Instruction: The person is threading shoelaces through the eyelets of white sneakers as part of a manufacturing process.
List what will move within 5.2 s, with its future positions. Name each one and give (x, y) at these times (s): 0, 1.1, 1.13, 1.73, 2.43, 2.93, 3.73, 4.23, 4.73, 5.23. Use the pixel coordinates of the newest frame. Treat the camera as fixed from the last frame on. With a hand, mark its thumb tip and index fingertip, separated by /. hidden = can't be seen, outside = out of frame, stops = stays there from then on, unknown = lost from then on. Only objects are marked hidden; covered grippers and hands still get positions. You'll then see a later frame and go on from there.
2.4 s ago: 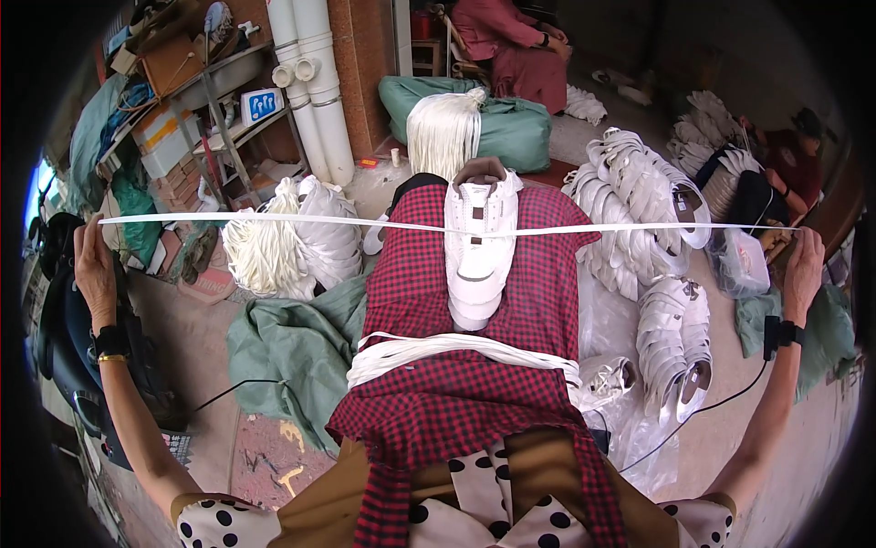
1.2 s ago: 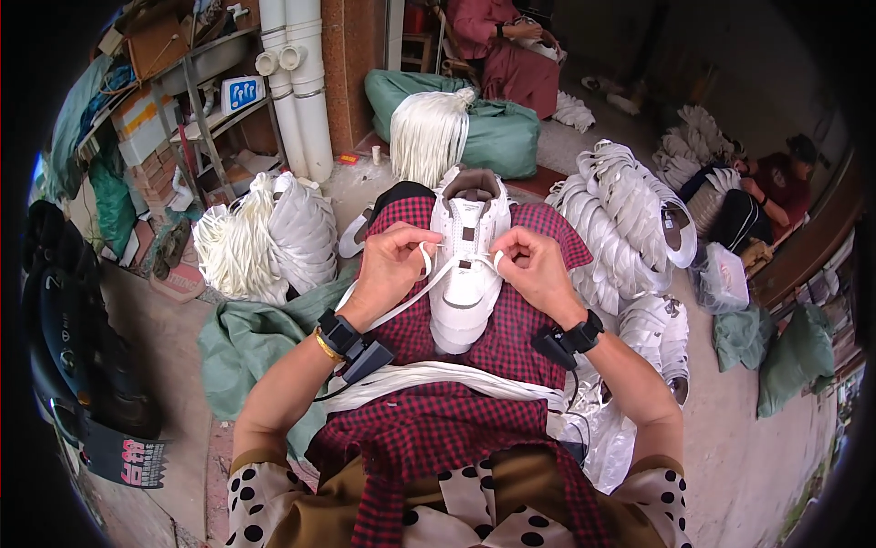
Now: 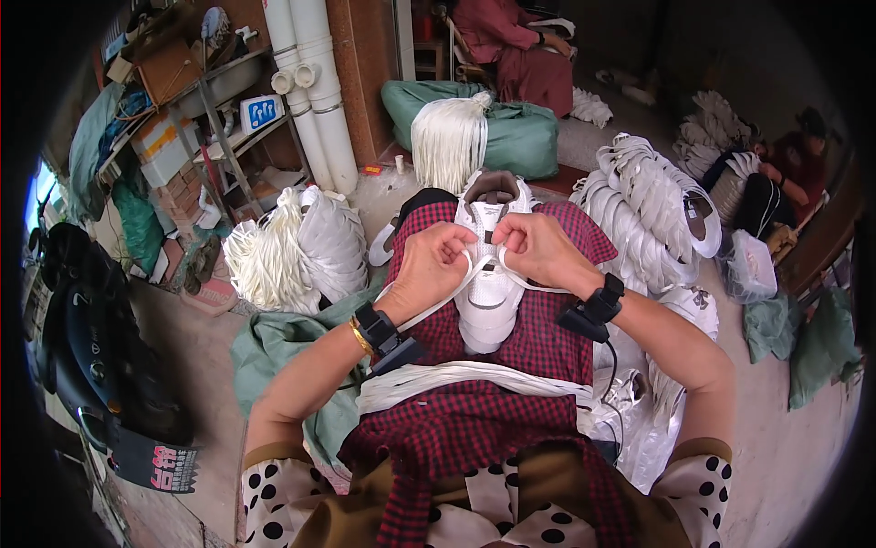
left hand: (461, 257)/(470, 240) (465, 253)/(458, 251) (466, 252)/(459, 251) (495, 238)/(488, 242) (463, 189)/(463, 202) (257, 242)/(264, 244) (467, 242)/(453, 259) (477, 275)/(462, 248) (478, 279)/(461, 252) (458, 246)/(446, 257)
right hand: (511, 256)/(504, 245) (482, 214)/(482, 230) (486, 210)/(482, 226) (508, 184)/(483, 201) (472, 251)/(471, 237) (656, 184)/(645, 182) (522, 238)/(546, 251) (577, 229)/(581, 216) (519, 267)/(525, 256) (527, 262)/(513, 241)

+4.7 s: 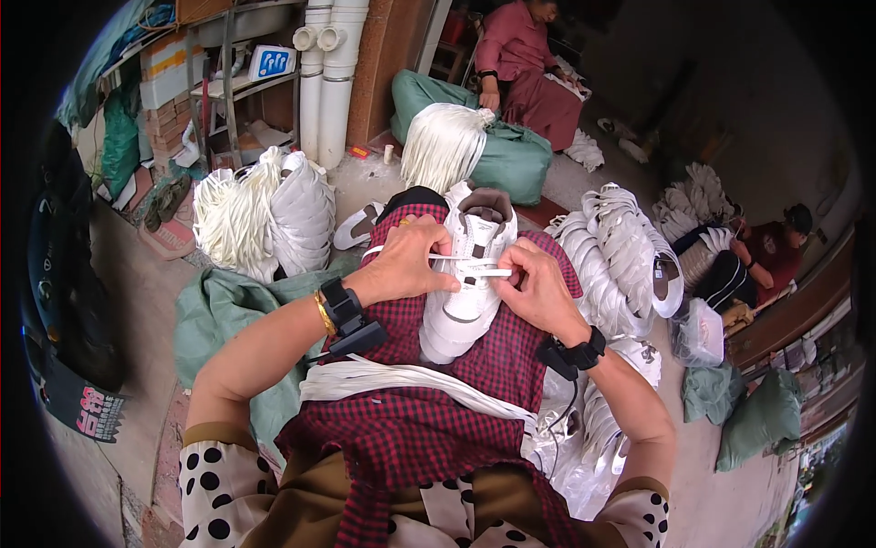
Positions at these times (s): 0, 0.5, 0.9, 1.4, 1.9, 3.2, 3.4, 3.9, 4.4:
white sneaker upper: (468, 277) (465, 278) (467, 278) (468, 283) (469, 278) (505, 282) (478, 276) (467, 277) (465, 279)
flat white shoelace: (474, 266) (469, 269) (471, 264) (476, 268) (472, 265) (506, 278) (478, 275) (467, 277) (465, 278)
left hand: (449, 288)/(439, 258) (440, 251)/(424, 259) (398, 227)/(398, 216) (462, 251)/(465, 224) (445, 252)/(448, 226) (151, 142)/(152, 114) (357, 191)/(368, 171) (441, 253)/(442, 248) (438, 252)/(438, 246)
right hand: (494, 286)/(503, 277) (502, 283)/(494, 260) (498, 286)/(488, 257) (512, 280)/(502, 255) (517, 279)/(517, 262) (675, 308)/(673, 300) (540, 279)/(544, 277) (503, 270)/(511, 272) (494, 273)/(502, 272)

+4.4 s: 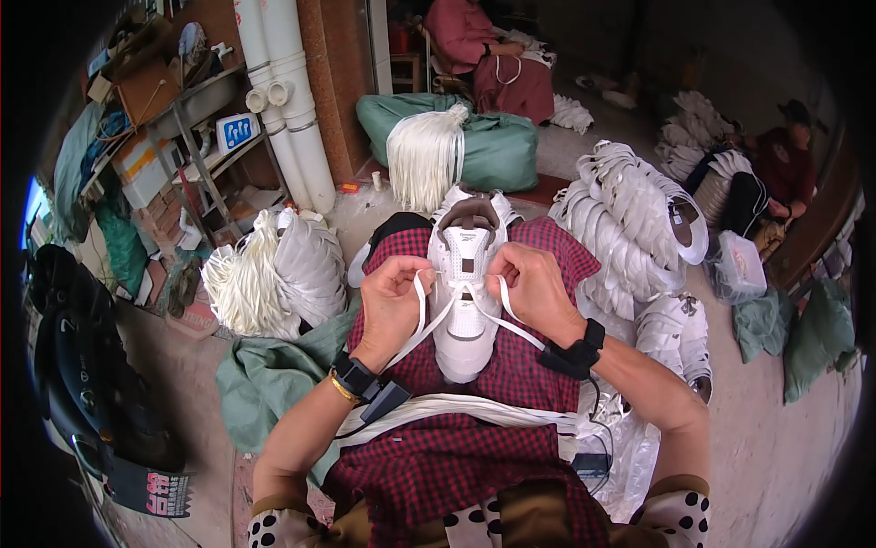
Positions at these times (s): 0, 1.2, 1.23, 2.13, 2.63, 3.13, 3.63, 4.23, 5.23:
left hand: (430, 271)/(430, 265) (432, 270)/(433, 251) (432, 270)/(431, 252) (433, 246)/(447, 243) (491, 228)/(484, 240) (478, 255)/(484, 251) (477, 270)/(473, 275) (482, 276)/(478, 275) (487, 222)/(484, 221)
right hand: (494, 276)/(501, 273) (459, 253)/(458, 243) (458, 255)/(458, 244) (521, 203)/(521, 191) (519, 251)/(508, 216) (501, 275)/(501, 248) (503, 276)/(506, 250) (505, 272)/(504, 253) (476, 239)/(470, 237)

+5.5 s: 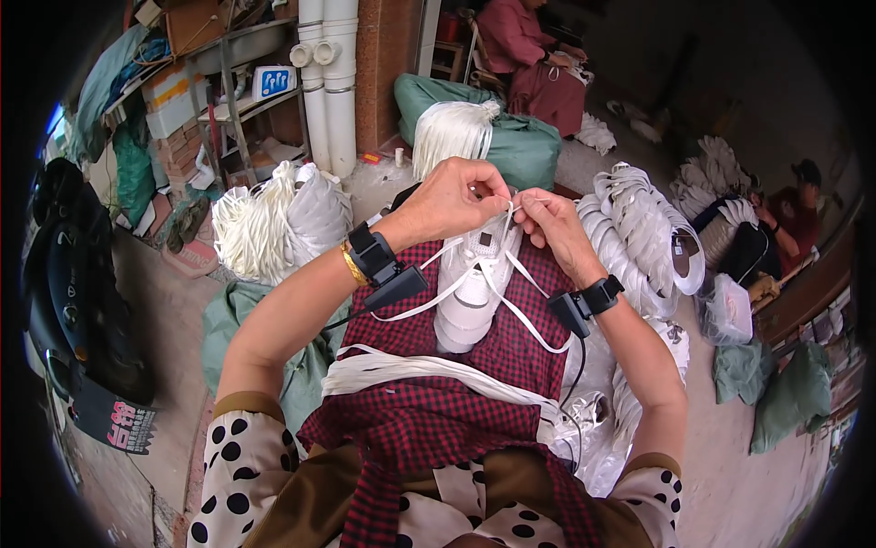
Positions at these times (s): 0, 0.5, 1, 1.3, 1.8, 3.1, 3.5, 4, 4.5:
flat white shoelace: (478, 263) (478, 259) (480, 259) (477, 259) (480, 242) stops
left hand: (500, 204)/(498, 203) (478, 199)/(476, 198) (493, 193)/(489, 195) (517, 192)/(514, 194) (294, 174)/(292, 179) (453, 275)/(451, 253) (451, 250)/(454, 259) (436, 248)/(442, 249) (441, 218)/(443, 209)
right hand: (522, 197)/(508, 207) (534, 210)/(523, 222) (535, 220)/(529, 206) (499, 243)/(493, 226) (631, 227)/(634, 226) (523, 231)/(521, 224) (517, 225)/(518, 225) (517, 228)/(518, 227) (526, 231)/(521, 227)

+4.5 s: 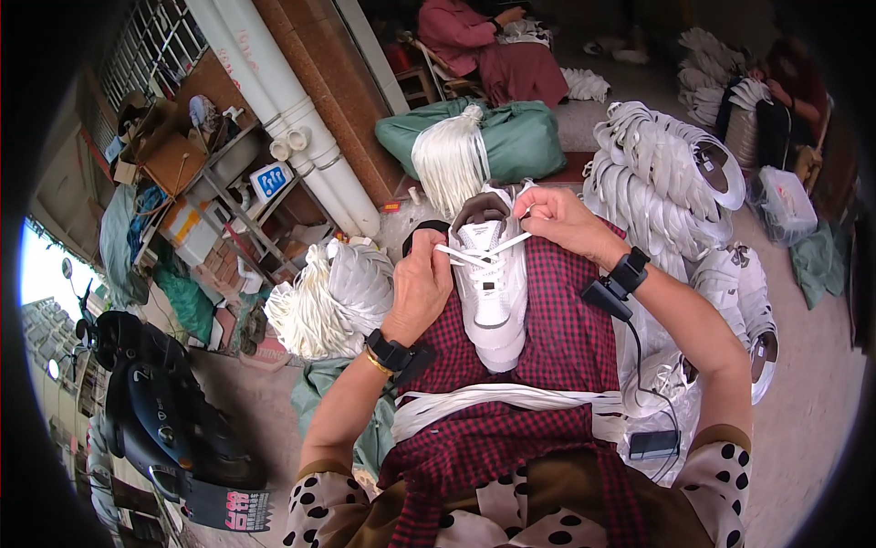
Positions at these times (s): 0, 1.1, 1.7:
left hand: (439, 251)/(436, 243) (464, 258)/(453, 240) (459, 259)/(453, 247)
right hand: (522, 228)/(517, 225) (514, 265)/(518, 263) (528, 250)/(513, 232)

